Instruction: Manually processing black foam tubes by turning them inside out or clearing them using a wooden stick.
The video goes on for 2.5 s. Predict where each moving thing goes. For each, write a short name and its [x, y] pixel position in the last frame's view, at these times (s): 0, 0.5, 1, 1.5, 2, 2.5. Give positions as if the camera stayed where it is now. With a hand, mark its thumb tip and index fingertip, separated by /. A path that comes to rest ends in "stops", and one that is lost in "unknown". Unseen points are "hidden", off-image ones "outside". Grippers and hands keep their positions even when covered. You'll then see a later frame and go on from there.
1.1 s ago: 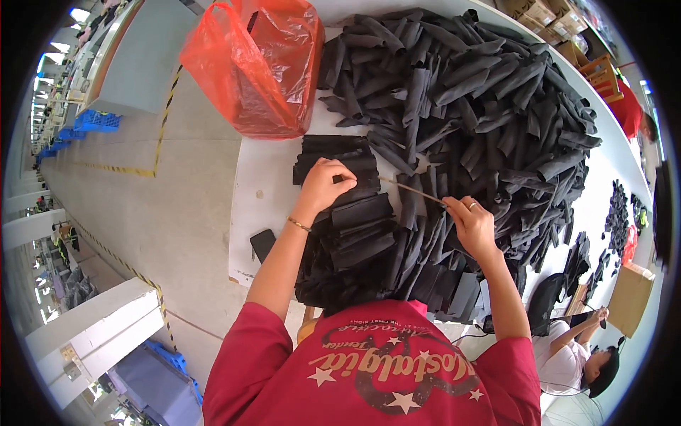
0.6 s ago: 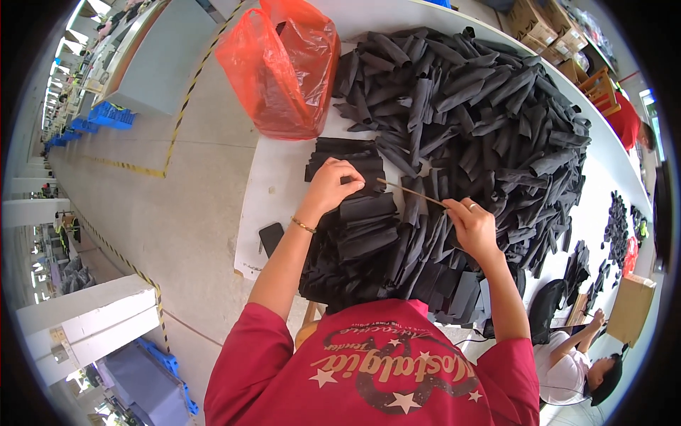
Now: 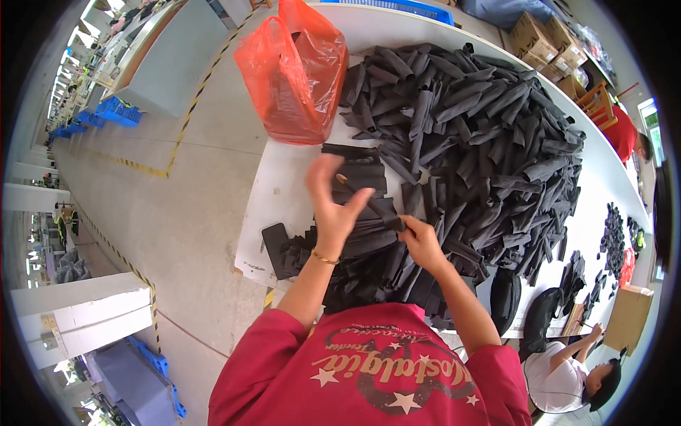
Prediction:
wooden stick: [373, 206] [374, 237] [397, 259] [396, 286] [424, 181] [397, 173]
black foam tube: [386, 215] [356, 208] [372, 223] [358, 235] [373, 225] [362, 210]
left hand: [375, 189]/[369, 180] [355, 190]/[364, 194] [358, 185]/[372, 191] [324, 179]/[336, 187] [344, 184]/[356, 191] [311, 170]/[322, 174]
right hand: [402, 232]/[395, 219] [379, 247]/[378, 245] [413, 284]/[411, 284] [412, 310]/[416, 309] [401, 219]/[401, 216] [392, 219]/[393, 218]

